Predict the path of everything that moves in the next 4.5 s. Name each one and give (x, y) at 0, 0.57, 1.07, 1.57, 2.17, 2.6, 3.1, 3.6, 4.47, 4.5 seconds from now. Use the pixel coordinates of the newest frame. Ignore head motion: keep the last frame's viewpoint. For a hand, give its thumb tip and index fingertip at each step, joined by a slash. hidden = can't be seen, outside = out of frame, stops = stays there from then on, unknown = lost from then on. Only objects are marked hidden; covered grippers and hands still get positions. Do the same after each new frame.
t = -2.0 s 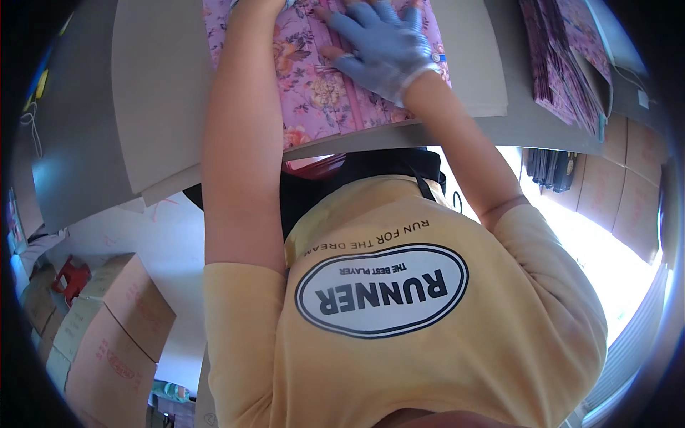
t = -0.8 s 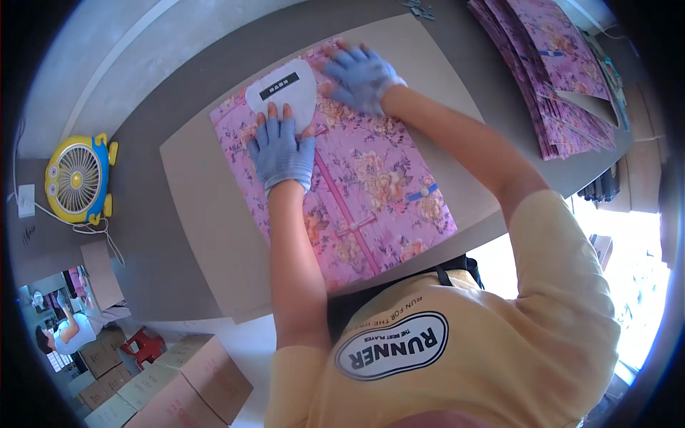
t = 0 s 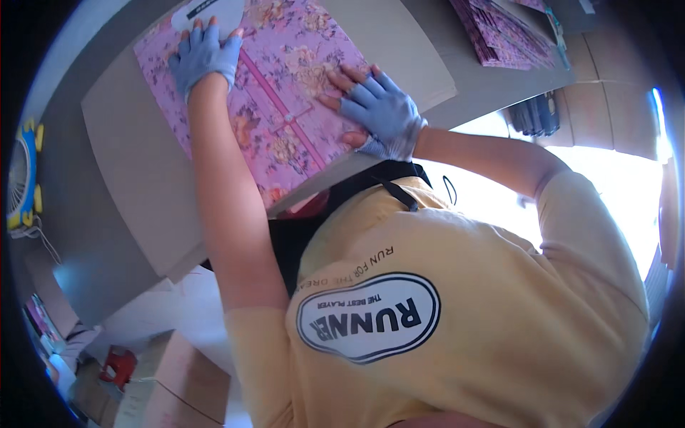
pink floral paper shirt: (268, 86) (289, 115) (315, 106) outside outside stops
pink floral paper shirt with brown backing: (144, 171) (144, 171) (144, 171) (144, 171) (144, 171) (248, 74) (242, 93) (264, 87) (286, 66) (286, 67)
left hand: (235, 30)/(207, 14) (239, 37)/(213, 24) (234, 75)/(213, 59) (236, 107)/(217, 90) (255, 110)/(237, 91) (245, 111)/(229, 98) (124, 171)/(115, 183) (193, 58)/(158, 46) (226, 36)/(198, 30) (225, 37)/(197, 30)
right hand: (339, 131)/(322, 89) (371, 198)/(366, 197) (329, 207)/(319, 216) (520, 12)/(518, 14) (386, 20)/(393, 9) outside outside outside outside outside

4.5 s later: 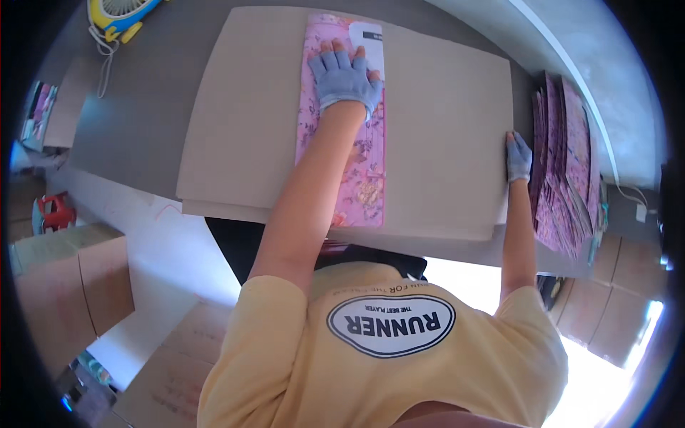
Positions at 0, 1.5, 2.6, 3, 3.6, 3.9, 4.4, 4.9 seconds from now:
pink floral paper shirt with brown backing: (391, 131) (358, 125) (352, 128) (361, 114) (363, 126) (344, 140) (341, 141) (384, 136)
left hand: (374, 72)/(358, 46) (370, 70)/(373, 52) (375, 73)/(371, 48) (377, 71)/(371, 47) (397, 215)/(404, 179) (398, 230)/(400, 190) (394, 228)/(401, 194) (410, 233)/(411, 193)
right hand: (509, 134)/(513, 132) (374, 121)/(383, 90) (408, 91)/(414, 63) (404, 223)/(419, 188) (418, 194)/(422, 165) (407, 79)/(413, 54) (407, 22)/(414, 9) (416, 192)/(411, 165)

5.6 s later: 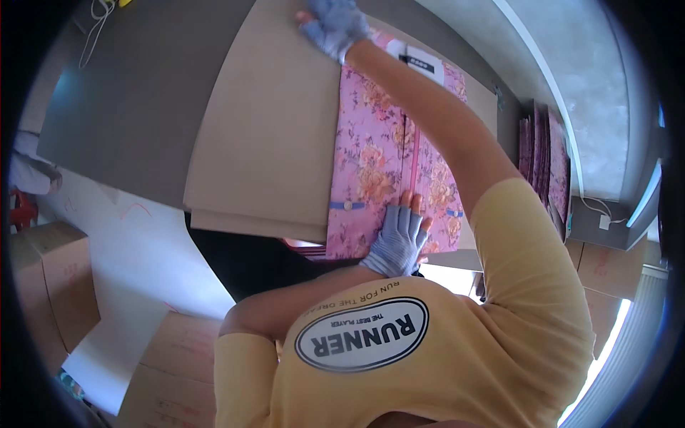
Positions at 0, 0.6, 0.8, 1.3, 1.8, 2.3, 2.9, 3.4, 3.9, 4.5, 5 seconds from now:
pink floral paper shirt with brown backing: (401, 160) (439, 147) (467, 178) (440, 255) (439, 170) (456, 138) (506, 201) (500, 205) (613, 257) (569, 193) (575, 201)
pink floral paper shirt with brown backing: (273, 128) (273, 128) (273, 128) (273, 128) (273, 128) (273, 128) (273, 128) (273, 128) (273, 128) (273, 128) (352, 120)
left hand: (424, 253)/(426, 215) (412, 206)/(395, 158) (408, 210)/(408, 168) (411, 206)/(408, 170) (410, 225)/(408, 191) (404, 227)/(404, 190) (395, 230)/(397, 197) (373, 260)/(397, 228) (441, 281)/(467, 267) (392, 232)/(402, 202) (387, 240)/(397, 222)
right hand: (291, 29)/(292, 6) (295, 3)/outside (277, 41)/(278, 11) (264, 192)/(225, 163) (264, 130)/(246, 100) outside (245, 241)/(227, 221) (415, 266)/(394, 273) (556, 250)/(551, 245) (525, 203)/(523, 192) (468, 130)/(479, 126)

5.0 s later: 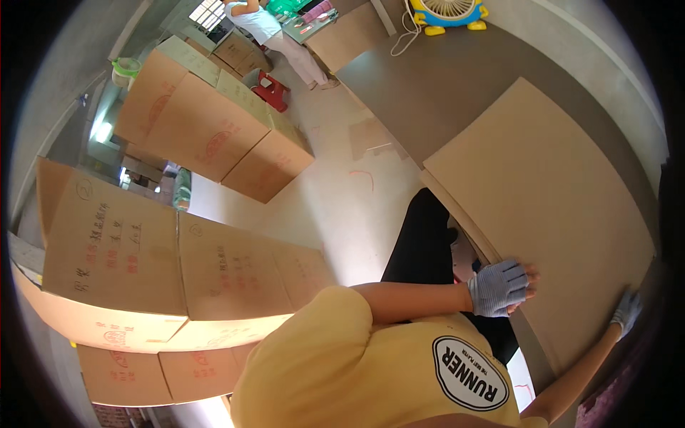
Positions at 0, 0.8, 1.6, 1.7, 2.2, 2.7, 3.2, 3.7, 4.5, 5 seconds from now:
pink floral paper shirt with brown backing: (551, 209) (561, 220) (536, 196) (535, 199) (537, 195) (563, 203) (540, 199) (554, 219) (561, 239) (573, 242)
left hand: (512, 305)/(529, 292) (513, 149)/(509, 133) (454, 94)/(451, 94) (455, 96)/(453, 96) (450, 99)/(450, 97) (469, 105)/(461, 97) (489, 91)/(472, 84) (574, 187)/(571, 166) (589, 168)/(580, 138) (593, 176)/(586, 144)
right hand: (629, 289)/(639, 293) (645, 298)/(648, 294) (640, 278)/(639, 279) stops

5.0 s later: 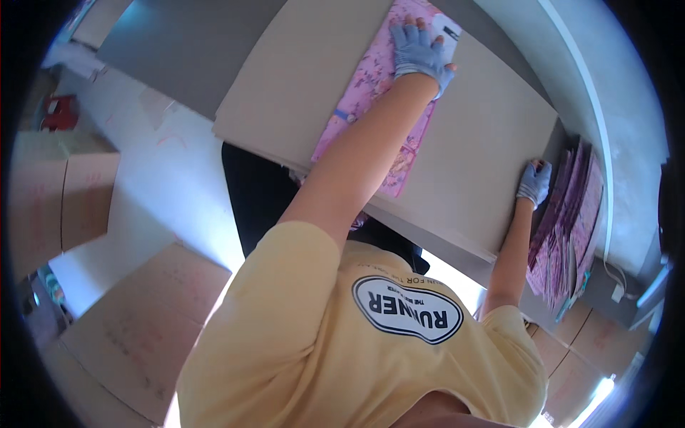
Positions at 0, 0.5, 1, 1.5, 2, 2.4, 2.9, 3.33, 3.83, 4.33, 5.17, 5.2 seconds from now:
pink floral paper shirt with brown backing: (439, 134) (434, 135) (436, 145) (457, 115) (435, 144) (425, 143) (415, 127) (418, 154) (413, 158) (407, 152) (400, 137) (401, 138)
left hand: (450, 64)/(435, 33) (452, 68)/(441, 39) (457, 68)/(449, 40) (473, 98)/(463, 69) (473, 115)/(472, 86) (490, 139)/(495, 130) (421, 61)/(418, 40) (439, 74)/(426, 52) (436, 52)/(428, 39) (461, 74)/(457, 44) (436, 84)/(437, 60) (438, 84)/(439, 61)
right hand: (533, 161)/(541, 161) outside (331, 13)/outside (264, 159)/(233, 136) outside (306, 66)/(297, 44) (476, 167)/(498, 150) (520, 204)/(522, 202) (472, 178)/(492, 147) (409, 171)/(428, 139) (457, 87)/(467, 65) (462, 77)/(472, 58)

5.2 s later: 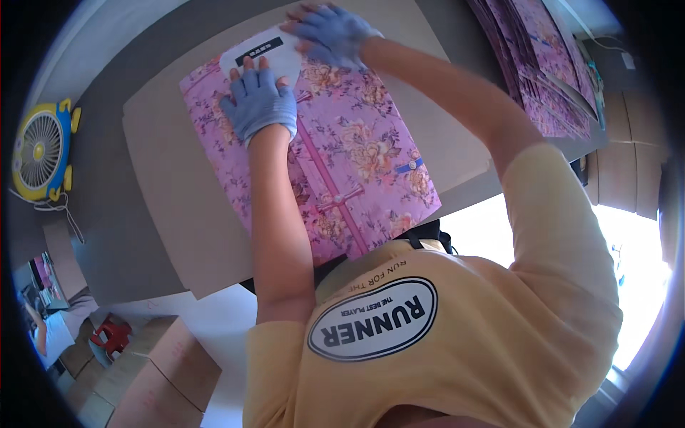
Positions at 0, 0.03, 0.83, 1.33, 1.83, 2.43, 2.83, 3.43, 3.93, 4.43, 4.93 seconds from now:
pink floral paper shirt with brown backing: (310, 144) (314, 142) (317, 162) (305, 140) (307, 144) (312, 152) (318, 149) (547, 43) (558, 55) stops
left hand: (281, 80)/(262, 60) (282, 78)/(263, 59) (281, 65)/(260, 47) (292, 77)/(263, 58) (288, 78)/(260, 58) (284, 66)/(259, 49) (285, 73)/(263, 55) (304, 159)/(286, 132) (361, 204)/(354, 183) (358, 203)/(347, 179) (314, 178)/(295, 146)
right hand: (302, 56)/(288, 29) (297, 42)/(286, 17) (381, 180)/(365, 141) (335, 88)/(320, 50) outside (379, 207)/(372, 156) (407, 187)/(402, 156) (586, 103)/(593, 100) (421, 49)/(433, 40) (431, 43)/(432, 45) (423, 57)/(432, 43)

